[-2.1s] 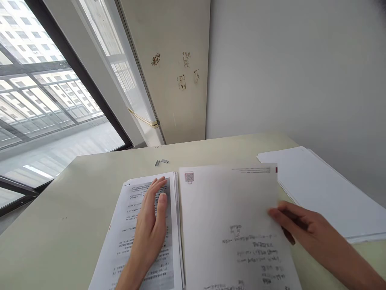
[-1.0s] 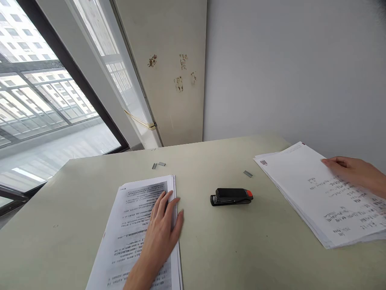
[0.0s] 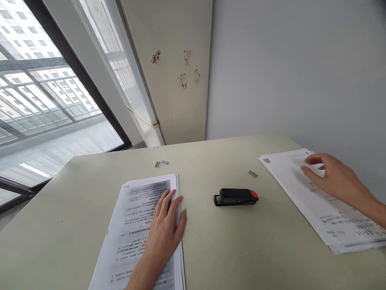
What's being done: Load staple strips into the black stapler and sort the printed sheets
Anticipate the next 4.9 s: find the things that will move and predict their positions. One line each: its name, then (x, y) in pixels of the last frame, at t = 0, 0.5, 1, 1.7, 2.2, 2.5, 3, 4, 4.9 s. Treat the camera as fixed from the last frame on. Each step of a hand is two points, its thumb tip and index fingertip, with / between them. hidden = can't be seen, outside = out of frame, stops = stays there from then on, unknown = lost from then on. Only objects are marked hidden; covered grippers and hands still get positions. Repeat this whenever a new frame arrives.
black stapler with red button: (236, 197) (232, 199) (233, 206) (234, 206) (232, 206) (231, 207) (232, 208) (243, 228) (247, 224)
left hand: (183, 212)/(185, 200) (193, 217)/(196, 206) (222, 214)/(220, 209) (218, 213)/(218, 205) (158, 196)/(167, 186) (155, 191)/(164, 192) (205, 211)/(206, 203) (215, 209)/(242, 228) (236, 236)/(241, 263)
right hand: (304, 168)/(307, 162) (227, 202)/(226, 198) (230, 214)/(228, 206) (248, 192)/(242, 196) (248, 197)/(245, 201) (246, 197)/(243, 201) (238, 214)/(235, 203) (237, 201)/(240, 213) (243, 198)/(243, 208)

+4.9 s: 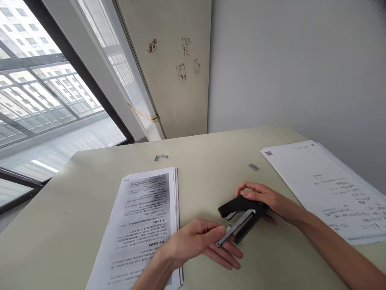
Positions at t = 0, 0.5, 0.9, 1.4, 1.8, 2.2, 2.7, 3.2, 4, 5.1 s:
black stapler with red button: (243, 216) (242, 217) (242, 217) (240, 212) (248, 206) (239, 205) (238, 207) (242, 210) (235, 201) (229, 195)
silver staple strip: hidden hidden hidden hidden (207, 213) (191, 175) (234, 161) (241, 164) (251, 170) (251, 170)
left hand: (230, 227)/(235, 253) (234, 226)/(232, 246) (232, 220)/(230, 242) (223, 212)/(225, 233) (214, 206)/(208, 215) (196, 177)/(193, 177) (233, 164)/(234, 163) (250, 173)/(254, 174) (203, 190)/(201, 190) (196, 199)/(190, 186)
right hand: (239, 191)/(240, 201) (239, 191)/(240, 202) (239, 191)/(241, 201) (241, 189)/(239, 196) (248, 183)/(243, 190) (246, 194)/(235, 194) (246, 209)/(237, 202) (254, 213)/(240, 202) (241, 201)/(234, 193) (233, 198)/(231, 191)

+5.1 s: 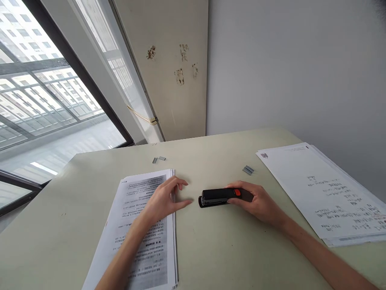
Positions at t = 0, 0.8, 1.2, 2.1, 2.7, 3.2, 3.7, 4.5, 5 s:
left hand: (192, 201)/(186, 188) (172, 187)/(164, 195) (172, 187)/(165, 194) (171, 187)/(165, 194) (206, 204)/(201, 202) (192, 204)/(190, 203) (177, 191)/(173, 187) unknown
right hand: (228, 199)/(226, 193) (238, 180)/(235, 187) (236, 182)/(235, 188) (233, 187)/(231, 194) (230, 194)/(228, 192) (226, 199)/(226, 195) stops

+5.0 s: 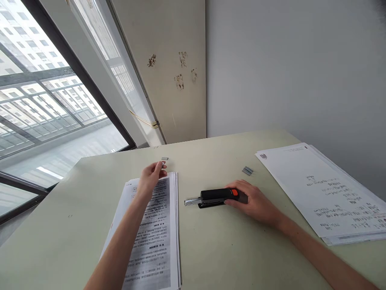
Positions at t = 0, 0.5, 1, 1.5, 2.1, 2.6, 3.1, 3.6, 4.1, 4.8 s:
silver staple strip: (163, 165) (183, 194) (191, 201) (193, 201) (194, 201) (191, 202) (196, 201) hidden hidden hidden
left hand: (163, 160)/(167, 165) (185, 186)/(187, 182) (196, 202)/(197, 199) (197, 203)/(199, 199) (196, 204)/(198, 198) (185, 205)/(187, 202) (194, 202)/(195, 200) (203, 201)/(204, 202) (204, 201)/(205, 202) (207, 200)/(205, 205)

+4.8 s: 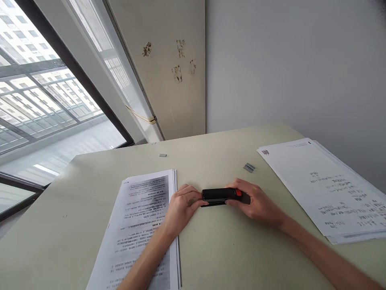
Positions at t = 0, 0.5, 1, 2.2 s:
left hand: (207, 199)/(205, 204) (201, 211)/(200, 197) (197, 215)/(199, 201) (119, 212)/(111, 211)
right hand: (228, 199)/(226, 195) (228, 200)/(225, 195) (230, 190)/(222, 190) (215, 202)/(211, 194)

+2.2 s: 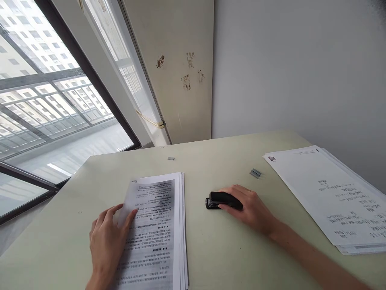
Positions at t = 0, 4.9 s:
printed sheet with dark-shaded text: (147, 234) (220, 242)
right hand: (222, 203)/(218, 196) (249, 216)/(243, 220)

